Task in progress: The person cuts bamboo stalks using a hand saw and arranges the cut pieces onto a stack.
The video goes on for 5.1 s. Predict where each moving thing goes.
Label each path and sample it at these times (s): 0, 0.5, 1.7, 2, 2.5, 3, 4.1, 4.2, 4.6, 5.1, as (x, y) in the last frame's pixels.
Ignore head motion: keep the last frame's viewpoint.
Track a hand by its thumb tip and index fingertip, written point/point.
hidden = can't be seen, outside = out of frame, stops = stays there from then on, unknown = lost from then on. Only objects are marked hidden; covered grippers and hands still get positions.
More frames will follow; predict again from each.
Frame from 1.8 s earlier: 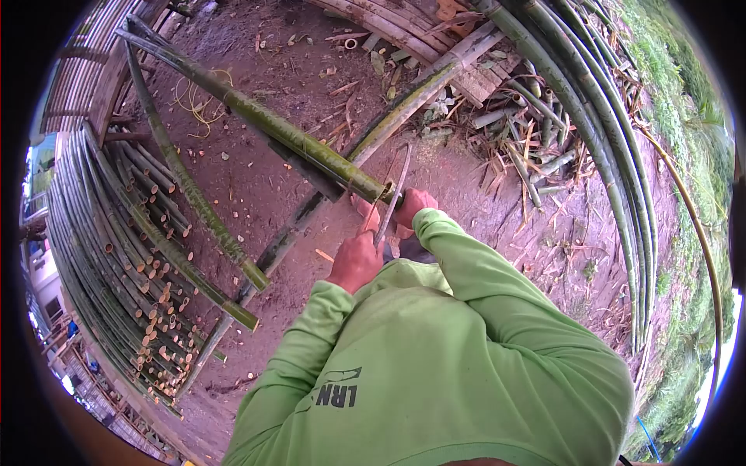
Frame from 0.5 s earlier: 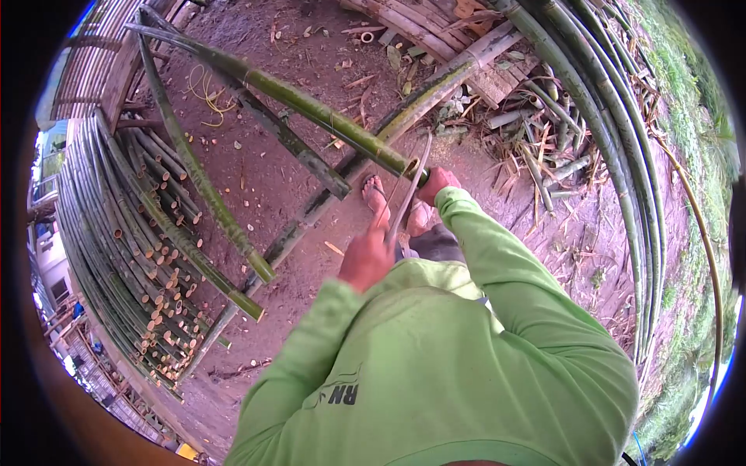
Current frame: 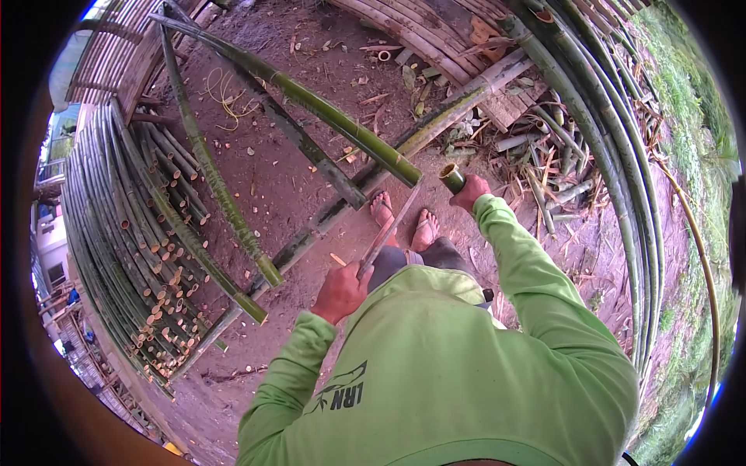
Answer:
bow saw with orange blade: (388, 231) (404, 202) (273, 341) (336, 285) (296, 239) (264, 209) (273, 196) (272, 194) (282, 211) (287, 235)
mottled olive-green bamboo pole: (455, 181) (472, 164) (405, 151) (396, 146) (386, 114) (344, 63) (343, 67) (340, 67) (326, 57) (319, 49)
left hand: (372, 271)/(361, 275) (385, 233)/(377, 240) (280, 345)/(272, 348) (310, 337)/(308, 346) (290, 308)/(295, 321) (262, 255)/(266, 271) (268, 248)/(278, 255) (267, 243)/(278, 250) (281, 256)/(294, 264) (294, 276)/(303, 283)
right hand: (454, 201)/(461, 186) (470, 183)/(477, 169) (404, 170)/(413, 154) (396, 160)/(415, 118) (446, 191)/(452, 169) (471, 201)/(487, 179) (469, 200)/(477, 188) (467, 202)/(477, 188) (455, 192)/(466, 174) (461, 212)/(471, 195)

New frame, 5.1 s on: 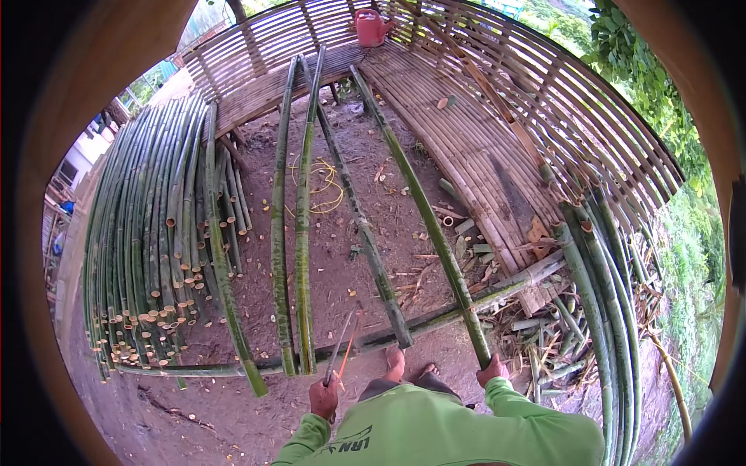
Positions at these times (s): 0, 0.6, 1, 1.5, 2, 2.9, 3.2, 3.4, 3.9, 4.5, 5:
bow saw with orange blade: (343, 344) (353, 328) (346, 342) (356, 329) (343, 319) (399, 297) (387, 309) (376, 312) (436, 313) (467, 319) (473, 321)
mottled olive-green bamboo pole: (425, 210) (434, 227) (429, 208) (408, 205) (398, 197) (410, 198) (413, 199) (408, 197) (423, 224) (433, 235) (436, 238)
left hand: (335, 377)/(336, 386) (340, 369)/(342, 376) (338, 375)/(339, 386) (343, 365)/(344, 371) (336, 358)/(335, 367) (389, 321)/(376, 324) (371, 334)/(358, 339) (358, 342)/(347, 348) (394, 345)/(384, 350) (426, 347)/(414, 351) (433, 349)/(425, 351)
right hand: (482, 372)/(492, 361) (489, 365)/(500, 352) (489, 367)/(499, 354) (464, 345)/(473, 333) (463, 378)/(478, 359) (477, 342)/(491, 325) (487, 345)/(495, 332) (488, 346)/(496, 332) (483, 341)/(489, 334) stops

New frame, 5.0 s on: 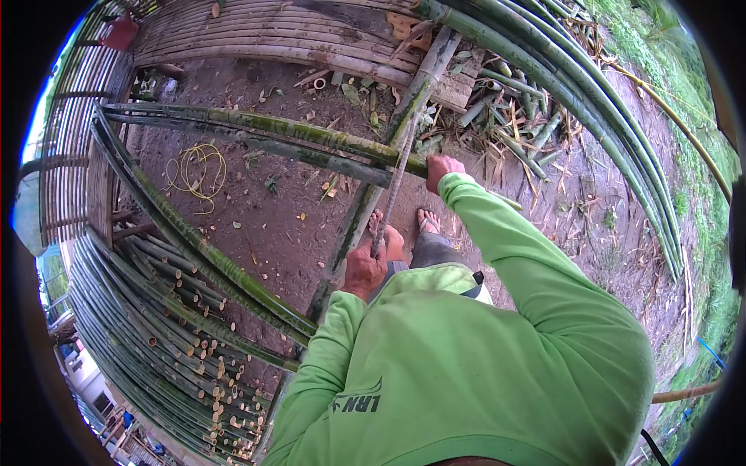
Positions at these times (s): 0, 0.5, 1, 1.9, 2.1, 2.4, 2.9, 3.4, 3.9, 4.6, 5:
bow saw with orange blade: (397, 177) (406, 179) (423, 163) (425, 163) (426, 151) (423, 159) (426, 153) (426, 159) (425, 157) (428, 171) (420, 179)
mottled olive-green bamboo pole: (291, 128) (330, 132) (398, 103) (389, 103) (381, 96) (372, 97) (390, 92) (379, 100) (373, 109) (361, 115) (325, 89)
left hand: (380, 243)/(376, 249) (393, 239)/(389, 246) (410, 216)/(404, 228) (412, 202)/(403, 213) (414, 182)/(406, 196) (411, 208)/(404, 217) (412, 187)/(403, 204) (417, 197)/(408, 210) (416, 189)/(406, 203) (421, 206)/(411, 217) (418, 198)/(408, 206)
right hand: (435, 177)/(434, 169) (443, 188)/(442, 182) (450, 191)/(448, 186) (430, 187)/(429, 182) (432, 186)/(431, 182) (433, 187)/(430, 182) (430, 186)/(428, 183) (432, 186)/(430, 182) (425, 191)/(426, 187) (433, 192)/(431, 184) (434, 217)/(431, 208)

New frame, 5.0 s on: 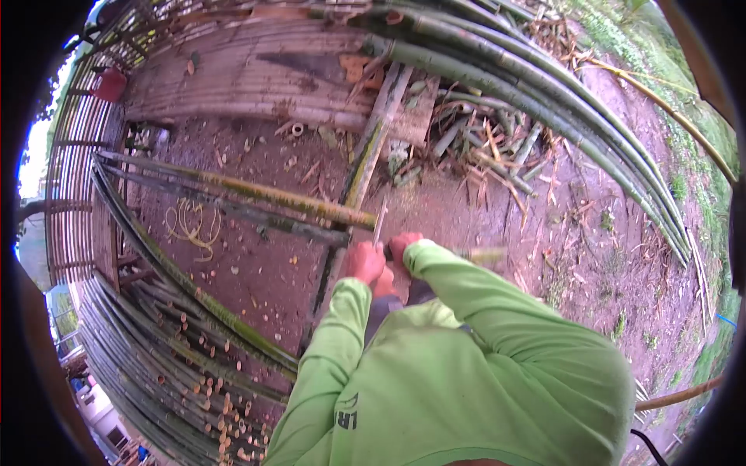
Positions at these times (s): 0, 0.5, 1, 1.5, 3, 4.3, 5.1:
bow saw with orange blade: (380, 224) (365, 302) (321, 345) (279, 382) (267, 416) (243, 383) (263, 350)
glossy green bamboo pole: (175, 277) (175, 277) (175, 277) (175, 277) (175, 277) (177, 260) (206, 251)
mottled olive-green bamboo pole: (251, 190) (251, 190) (175, 222) (150, 333) (177, 389) (185, 363) (185, 363)
short bamboo offcut: (457, 254) (615, 79) hidden hidden hidden hidden hidden
left hand: (379, 243)/(372, 251) (359, 338)/(349, 346) (349, 396)/(353, 403) (314, 417)/(324, 421) (311, 434)/(320, 432) (283, 420)/(296, 424) (293, 392)/(304, 398)
right hand: (400, 258)/(398, 249) (612, 80)/(620, 74) (358, 227)/(352, 193) (311, 342)/(308, 316) (292, 377)/(279, 359) (290, 312)/(281, 288) (332, 295)/(320, 261)

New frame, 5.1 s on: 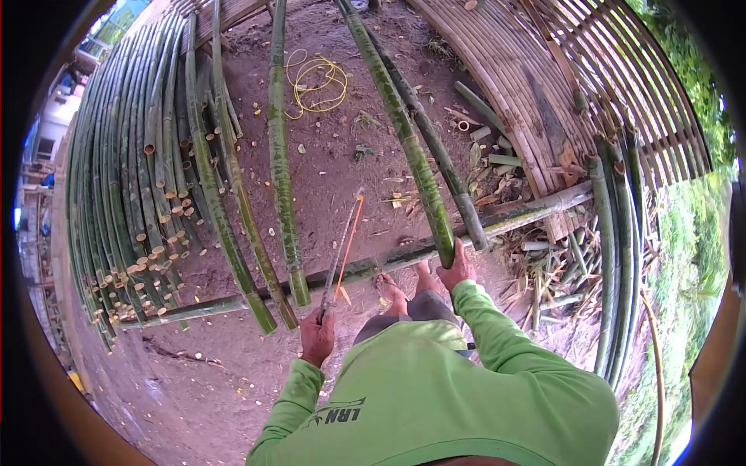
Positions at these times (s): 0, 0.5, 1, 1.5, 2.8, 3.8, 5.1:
bow saw with orange blade: (343, 250) (356, 246) (284, 265) (248, 340) (264, 238) (238, 254) (361, 274)
glossy green bamboo pole: (402, 128) (360, 99) (281, 122) (210, 168) stops
speckled green bamboo pole: (279, 157) (279, 157) (279, 157) (278, 135) (358, 109) (323, 78) (205, 171)
left hand: (330, 313)/(330, 327) (337, 311)/(334, 323) (298, 354)/(306, 364) (289, 406)/(301, 412) (259, 286)/(253, 286) (240, 284)/(250, 296) (339, 323)/(332, 333)
right hand: (442, 269)/(460, 240) (455, 285)/(466, 271) (387, 265)/(399, 241) (283, 265)/(306, 234) (465, 301)/(475, 284) (447, 211)/(456, 187) (486, 281)/(491, 265)

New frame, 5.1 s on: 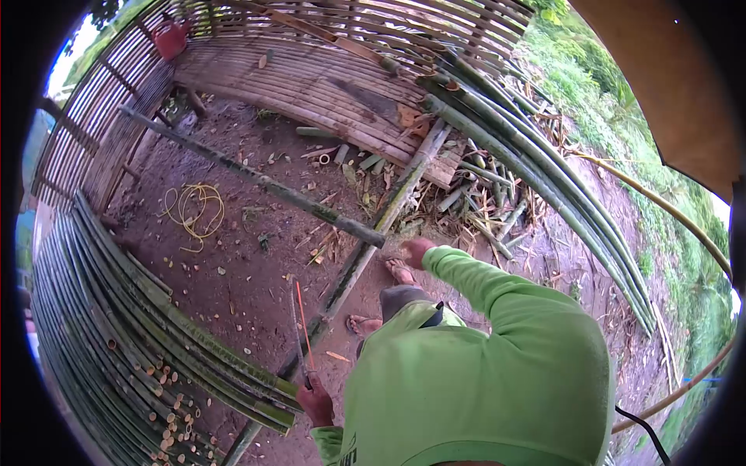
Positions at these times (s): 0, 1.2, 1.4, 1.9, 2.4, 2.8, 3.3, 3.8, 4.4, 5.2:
bow saw with orange blade: (301, 329) (358, 215) (356, 224) (335, 235) (322, 250) (325, 234) (325, 215) (318, 146) (308, 134) (306, 136)
thick green bamboo pole with jagged end: hidden (503, 131) (492, 174) (387, 165) (326, 125) (293, 174) (279, 123) (289, 150) (305, 157) (308, 150)
left hand: (312, 374)/(317, 385) (369, 229)/(365, 250) (368, 243)/(366, 262) (354, 261)/(359, 274) (345, 291)/(357, 301) (336, 269)/(349, 283) (335, 257)/(351, 268) (340, 201)/(332, 218) (310, 172)/(308, 189) (309, 163)/(300, 182)
right hand: (408, 261)/(403, 246) (515, 142)/(516, 131) (512, 188)/(508, 174) (392, 176)/(384, 159) (382, 128)/(381, 89) (477, 266)/(474, 249) (431, 214)/(427, 195) (483, 248)/(483, 239) (494, 253)/(493, 242) (499, 244)/(500, 232)

